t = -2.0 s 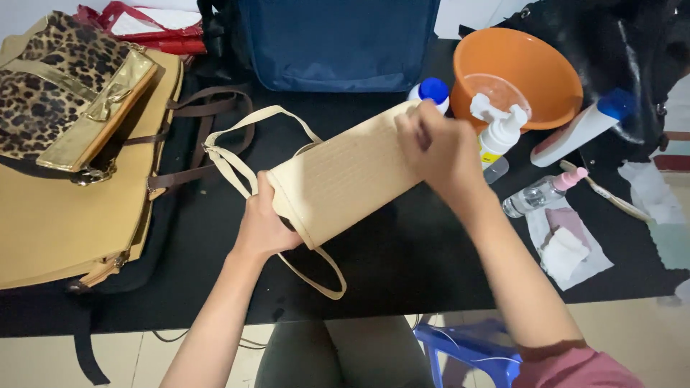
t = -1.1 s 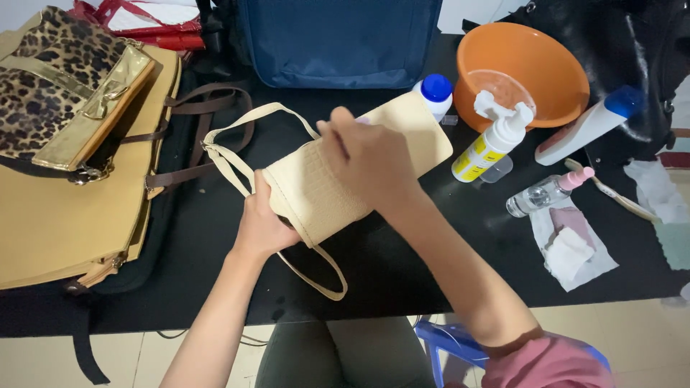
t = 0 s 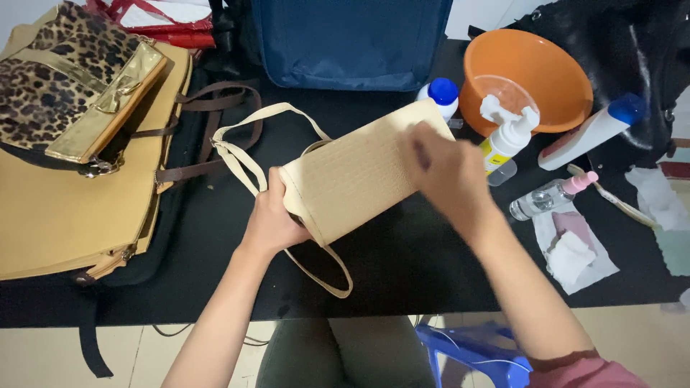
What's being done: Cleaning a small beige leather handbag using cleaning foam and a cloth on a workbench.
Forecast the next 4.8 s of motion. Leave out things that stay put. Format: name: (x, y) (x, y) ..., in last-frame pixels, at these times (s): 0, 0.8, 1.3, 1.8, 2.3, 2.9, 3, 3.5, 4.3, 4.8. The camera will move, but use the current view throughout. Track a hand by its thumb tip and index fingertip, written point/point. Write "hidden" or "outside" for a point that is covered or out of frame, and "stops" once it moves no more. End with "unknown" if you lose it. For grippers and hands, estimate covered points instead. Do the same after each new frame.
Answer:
small mauve cloth: (420, 154) (325, 189) (435, 109) (318, 137) (389, 185) (371, 130) (349, 138) (379, 194) (345, 150) (406, 191)
left hand: (330, 227)/(291, 183) (315, 214)/(290, 188) (327, 226)/(298, 185) stops
right hand: (401, 140)/(413, 151) (299, 212)/(313, 217) (417, 98)/(434, 111) (288, 149)/(303, 158) (369, 183)/(377, 177) (351, 114)/(370, 130) (322, 130)/(339, 143) (360, 197)/(368, 199) (318, 146)/(330, 156) (393, 195)/(401, 202)

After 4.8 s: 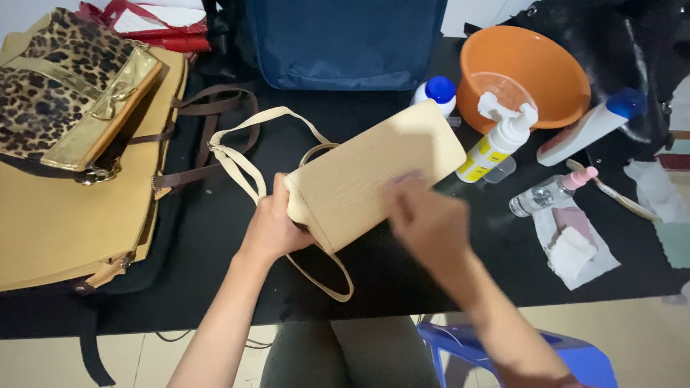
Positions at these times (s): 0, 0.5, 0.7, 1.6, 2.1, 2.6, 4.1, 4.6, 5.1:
small beige leather handbag: (373, 176) (377, 175) (381, 175) (378, 180) (377, 177) (375, 175) (386, 190) (396, 214) (386, 279)
small mauve cloth: (405, 189) outside (647, 201) (579, 201) stops
white wipe: outside outside outside outside outside hidden outside outside (552, 167)
crumpled white tissue: (657, 190) (657, 190) (657, 190) (657, 190) (657, 190) (676, 162) (659, 197) stops
left hand: (328, 230)/(296, 187) (326, 230)/(288, 185) (325, 224)/(291, 175) (316, 220)/(280, 187) (314, 223)/(279, 184) (313, 229)/(277, 187) (306, 230)/(292, 187) (313, 238)/(313, 196) (294, 244)/(305, 194)
right hand: (393, 193)/(401, 199) outside (680, 178)/(676, 186) (565, 254)/(573, 226) (626, 234)/(616, 230) (646, 164)/(651, 166) outside outside (550, 152)/(555, 98)

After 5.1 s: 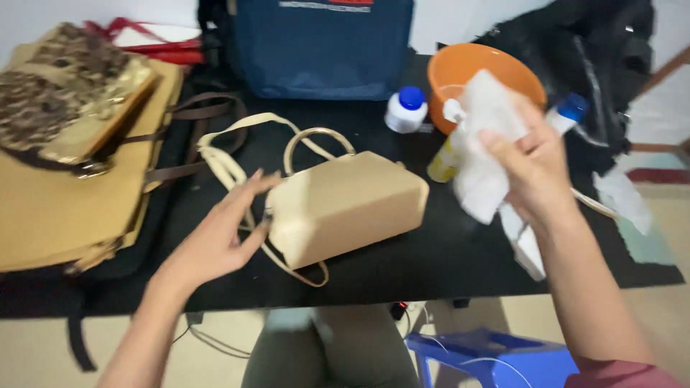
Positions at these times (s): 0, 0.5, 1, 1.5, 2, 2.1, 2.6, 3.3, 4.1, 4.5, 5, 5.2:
white wipe: (485, 145) (338, 192) (340, 161) (304, 175) (297, 224) (290, 216) (345, 123) (286, 251) (303, 268) (267, 222) (279, 178) (314, 170)
left hand: (269, 222)/(281, 177) (306, 186)/(322, 194) (302, 165)/(313, 167) (285, 162)/(296, 148) (266, 177)/(280, 210) (234, 187)/(274, 219) (250, 168)/(294, 171) (308, 205)/(337, 229) (310, 241)/(370, 244) (280, 207)/(315, 189) (282, 180)/(292, 173) (307, 184)/(306, 172)
right hand: (486, 136)/(491, 93) (382, 138)/(385, 92) (386, 123)/(385, 112) (365, 171)/(364, 186) (337, 204)/(326, 184) (337, 190)/(334, 188) (347, 145)/(357, 141) (319, 284)/(304, 266) (305, 236)/(303, 200) (316, 223)/(308, 200) (371, 205)/(348, 176) (364, 201)/(332, 176)

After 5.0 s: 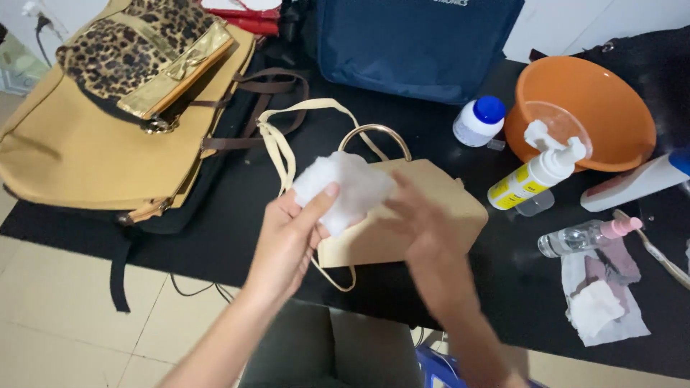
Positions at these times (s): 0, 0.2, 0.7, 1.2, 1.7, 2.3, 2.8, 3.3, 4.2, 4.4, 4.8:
small beige leather handbag: (397, 210) (397, 210) (397, 210) (397, 210) (400, 218) (416, 176) (421, 183) (418, 182) (406, 179) (401, 169) (406, 174)
white wipe: (340, 191) (373, 190) (373, 187) (603, 205) (574, 186) (504, 191) (435, 195) (441, 188) (452, 176) (547, 174) (518, 180)
white and yellow foam pump bottle: (530, 179) (530, 179) (530, 179) (530, 179) (581, 185) (430, 242) (421, 241) (427, 238) (481, 215) (573, 183) (523, 180)
left hand: (338, 184)/(348, 176) (362, 191)/(363, 177) (330, 184)/(347, 149) (342, 274)/(335, 197) (334, 266)/(348, 201) (385, 247)/(352, 166) (393, 258)/(357, 185) (394, 257)/(355, 182) (387, 250)/(344, 173) (377, 238)/(328, 165) (378, 243)/(328, 165)
right hand: (428, 232)/(408, 192) (420, 225)/(390, 188) (408, 226)/(419, 188) (572, 203)/(637, 201) (561, 169)/(623, 181) (407, 234)/(414, 159) (395, 239)/(394, 183) (400, 232)/(400, 176) (458, 199)/(487, 139) (573, 156)/(648, 132) (514, 166)/(564, 153)

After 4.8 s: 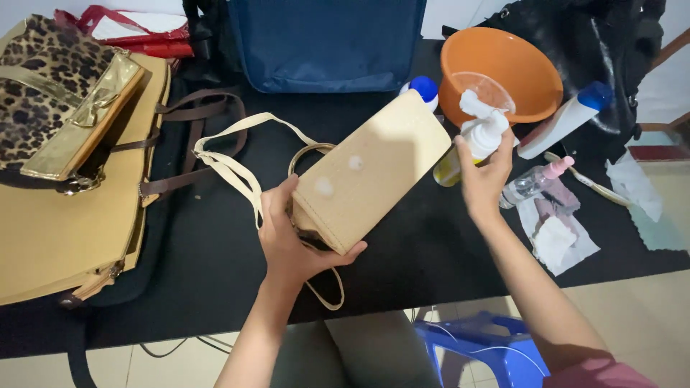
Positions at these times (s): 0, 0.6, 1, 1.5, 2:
white wipe: (471, 151) (437, 170) (346, 203) (338, 198) (325, 208)
right hand: (458, 138)/(497, 117) (471, 158)/(468, 131) (343, 295)/(330, 220) (369, 300)/(328, 234) (374, 309)/(320, 233)

